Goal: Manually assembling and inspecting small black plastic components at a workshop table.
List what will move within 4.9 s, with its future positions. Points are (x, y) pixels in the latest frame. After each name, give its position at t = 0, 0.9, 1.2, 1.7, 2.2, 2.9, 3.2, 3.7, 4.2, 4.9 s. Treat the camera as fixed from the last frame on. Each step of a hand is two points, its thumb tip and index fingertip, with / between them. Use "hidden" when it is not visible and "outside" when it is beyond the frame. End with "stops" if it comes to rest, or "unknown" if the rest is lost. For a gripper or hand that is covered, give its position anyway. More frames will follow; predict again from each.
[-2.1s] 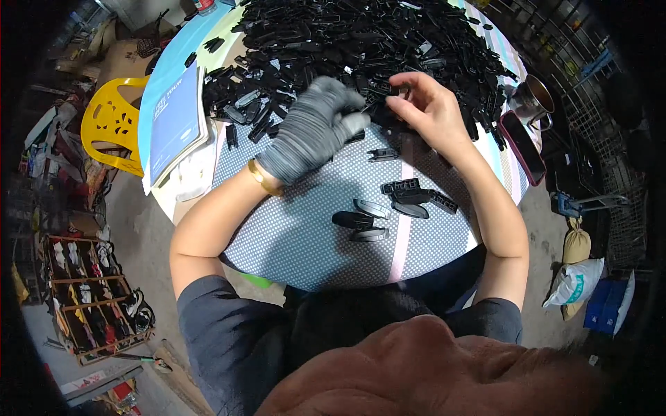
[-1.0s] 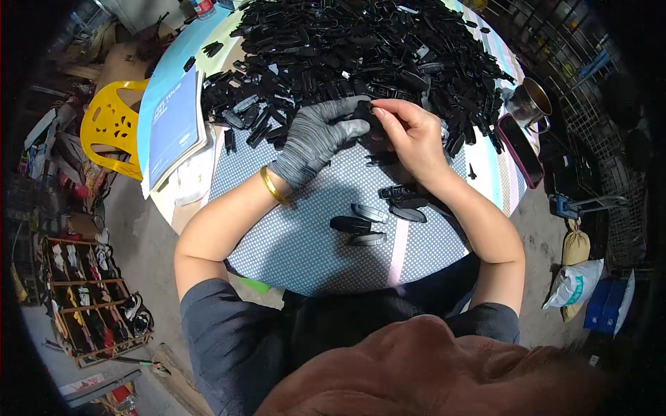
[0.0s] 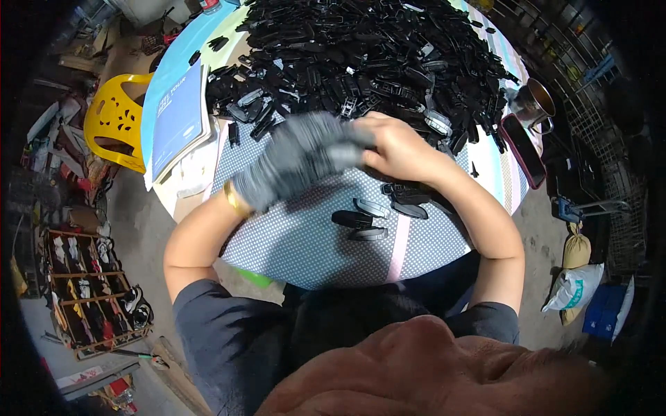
black plastic clip: hidden (415, 107) (415, 93) (390, 104) (388, 103) (386, 114) (388, 124) (379, 172) (370, 212) (370, 212)
black slotted clip base: (381, 155) (381, 155) (390, 155) (377, 113) hidden hidden hidden hidden hidden hidden
left hand: (349, 161)/(364, 144) (363, 136)/(369, 117) (385, 158)/(386, 140) (388, 125)/(389, 101) (376, 112)/(371, 74) (377, 104)/(378, 73) (378, 111)/(390, 103) (393, 215)/(404, 195) (364, 117)/(361, 106) (379, 123)/(372, 97)
right hand: (345, 158)/(343, 139) (420, 109)/(404, 85) (422, 91)/(411, 79) (393, 115)/(394, 93) (394, 117)/(394, 97) (374, 131)/(377, 121) (373, 139)/(388, 136) (369, 150)/(363, 132) (399, 114)/(392, 101) (395, 115)/(390, 91)

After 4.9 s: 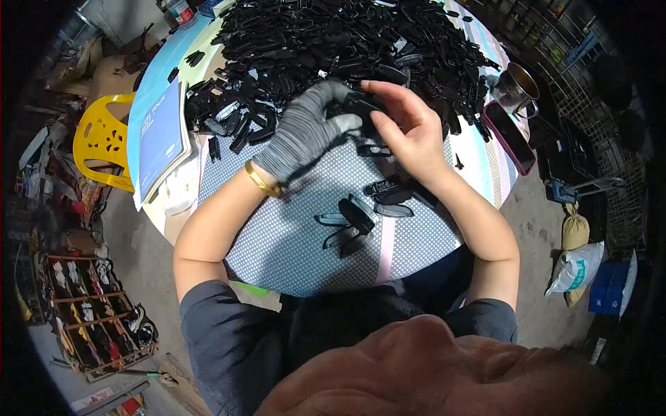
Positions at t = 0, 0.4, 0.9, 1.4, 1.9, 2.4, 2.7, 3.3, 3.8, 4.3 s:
black plastic clip: (359, 103) (356, 106) (362, 114) (363, 125) (357, 182) stops
black plastic clip: hidden hidden hidden hidden (385, 66) (395, 60) (356, 98) (352, 100) (352, 109) (350, 189)
left hand: (357, 125)/(349, 99) (355, 117)/(354, 91) (352, 106)/(360, 85) (354, 117)/(362, 102) (368, 137)/(369, 118) (360, 130)/(362, 110) (357, 116)/(351, 99) (351, 109)/(350, 90) (344, 100)/(357, 90) (370, 175)/(366, 158)
right hand: (372, 115)/(365, 91) (364, 125)/(364, 97) (355, 135)/(356, 117) (351, 140)/(374, 134) (384, 60)/(390, 51) (397, 60)/(391, 44) (366, 99)/(357, 91) (366, 101)/(359, 94) (347, 126)/(353, 122) (378, 156)/(382, 141)

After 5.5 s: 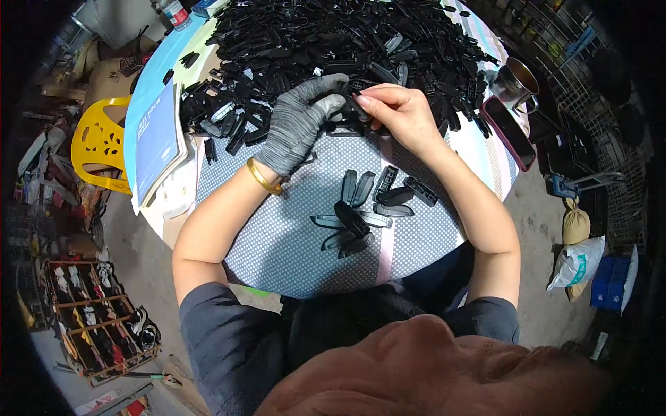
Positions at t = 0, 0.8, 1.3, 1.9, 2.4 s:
black plastic clip: (351, 102) (347, 113) (356, 178) stops
black plastic clip: hidden hidden (346, 123) (354, 101) (357, 96)
left hand: (339, 101)/(342, 84) (341, 100)/(352, 89) (339, 126)/(340, 109) (352, 113)/(351, 97) (346, 105)/(346, 87)
right hand: (359, 102)/(355, 100) (343, 130)/(362, 121) (357, 146)/(358, 132) (361, 116)/(361, 97) (359, 111)/(364, 91)

